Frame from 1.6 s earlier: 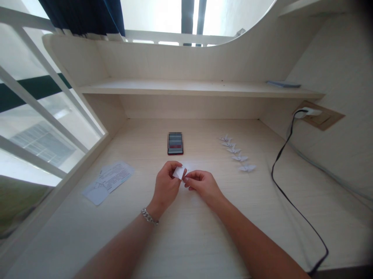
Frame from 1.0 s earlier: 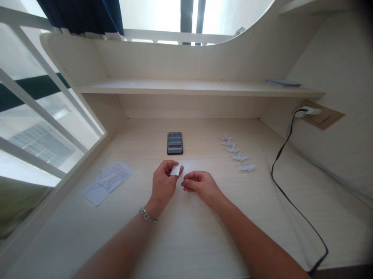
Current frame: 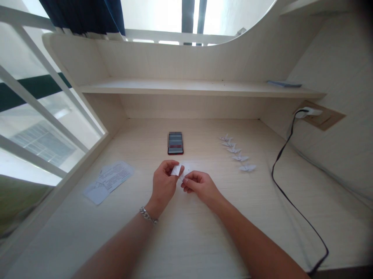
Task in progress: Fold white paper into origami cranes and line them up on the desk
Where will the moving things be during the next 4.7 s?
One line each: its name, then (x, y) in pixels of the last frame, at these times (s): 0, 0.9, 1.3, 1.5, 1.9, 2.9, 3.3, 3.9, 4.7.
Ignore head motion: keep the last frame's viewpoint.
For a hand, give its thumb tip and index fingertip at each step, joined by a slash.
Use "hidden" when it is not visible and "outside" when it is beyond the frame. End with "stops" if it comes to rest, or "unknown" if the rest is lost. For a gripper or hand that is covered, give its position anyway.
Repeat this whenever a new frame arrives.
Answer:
white folded origami paper: (177, 170) (175, 169) (179, 168) (184, 171) (185, 175) (186, 177) (188, 177) stops
left hand: (184, 169)/(178, 165) (183, 168)/(178, 164) (184, 169)/(181, 165) (189, 173)/(187, 167) (190, 176)/(190, 169) (190, 178)/(191, 172) (190, 173)/(191, 175) (185, 170)/(189, 171) (189, 173)/(189, 174)
right hand: (184, 181)/(184, 183) (185, 179)/(184, 184) (190, 175)/(189, 178) (194, 172)/(192, 170) (192, 175)/(190, 171) (192, 177)/(191, 172) (191, 174)/(191, 176) (193, 171)/(192, 173) (193, 171)/(190, 173)

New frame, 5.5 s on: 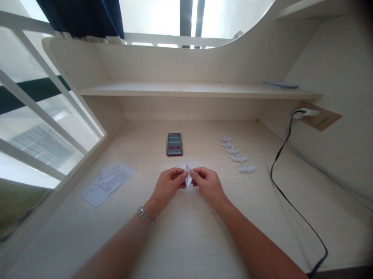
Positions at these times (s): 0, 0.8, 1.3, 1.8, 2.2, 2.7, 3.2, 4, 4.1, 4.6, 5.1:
white folded origami paper: (188, 177) (190, 185) (191, 191) (191, 189) (190, 188) (189, 177) (190, 177) (190, 174) (190, 173) (191, 171) (191, 170)
left hand: (189, 174)/(189, 176) (192, 181)/(191, 185) (193, 184)/(192, 187) (192, 186)/(191, 189) (192, 185)/(191, 189) (189, 176)/(190, 178) (190, 176)/(189, 176) (191, 178)/(189, 172) (191, 178)/(189, 172) stops

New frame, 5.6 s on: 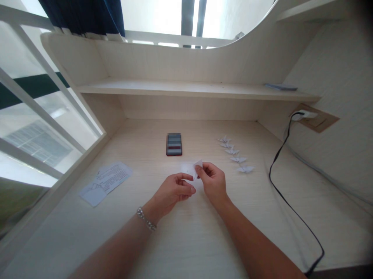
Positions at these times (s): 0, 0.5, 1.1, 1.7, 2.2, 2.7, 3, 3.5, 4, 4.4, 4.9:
white folded origami paper: (198, 167) (195, 169) (194, 170) (189, 172) (189, 180) (188, 182) (189, 175) (191, 172) (188, 175) stops
left hand: (196, 190)/(194, 180) (193, 178)/(194, 180) (192, 179)/(191, 179) (187, 175)/(186, 174) (186, 178)/(186, 176) (188, 178)/(186, 174) (192, 177)/(189, 177) (188, 176)/(189, 179) (188, 179)/(189, 181) (187, 178)/(188, 180) (183, 177)/(185, 180)
right hand: (198, 167)/(196, 168) (196, 169)/(194, 169) (195, 169)/(193, 170) (190, 176)/(187, 174) (193, 174)/(189, 175) (190, 178)/(189, 175) (192, 174)/(194, 172) (191, 175)/(192, 172) (191, 176)/(188, 177) stops

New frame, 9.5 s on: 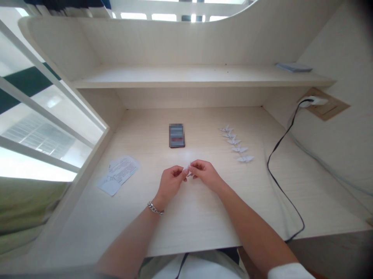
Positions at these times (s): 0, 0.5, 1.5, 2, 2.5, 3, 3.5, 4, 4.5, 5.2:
left hand: (188, 171)/(188, 175) (187, 171)/(186, 172) (187, 172)/(187, 167) (187, 172)/(185, 169) (185, 171)/(185, 168) (184, 171)/(185, 169) (187, 172)/(186, 170) (188, 172)/(189, 171) (188, 172)/(189, 169) (188, 174)/(186, 167)
right hand: (189, 168)/(189, 169) (189, 174)/(189, 177) (191, 169)/(188, 164) (188, 169)/(189, 168) (189, 172)/(187, 171) (188, 175)/(187, 170) (189, 170)/(189, 170) (189, 170)/(189, 167) (189, 170)/(189, 168) (189, 171)/(189, 172)

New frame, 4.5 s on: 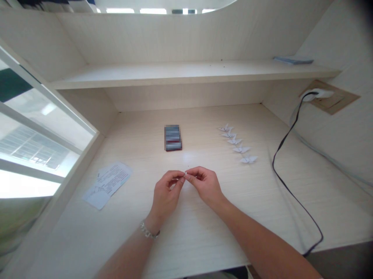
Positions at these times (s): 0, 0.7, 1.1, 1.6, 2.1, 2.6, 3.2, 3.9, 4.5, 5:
white folded origami paper: (186, 177) (186, 184) (186, 186) (182, 185) (181, 182) (182, 180) (181, 182) (186, 180) (184, 176) (184, 175)
right hand: (186, 176)/(186, 174) (187, 177)/(186, 179) (186, 177)/(186, 177) (184, 182)/(183, 185) (181, 186)/(184, 193) (182, 181)/(186, 187) (184, 181)/(186, 186) (186, 176)/(187, 178) (187, 175)/(187, 172) (188, 173)/(187, 177)

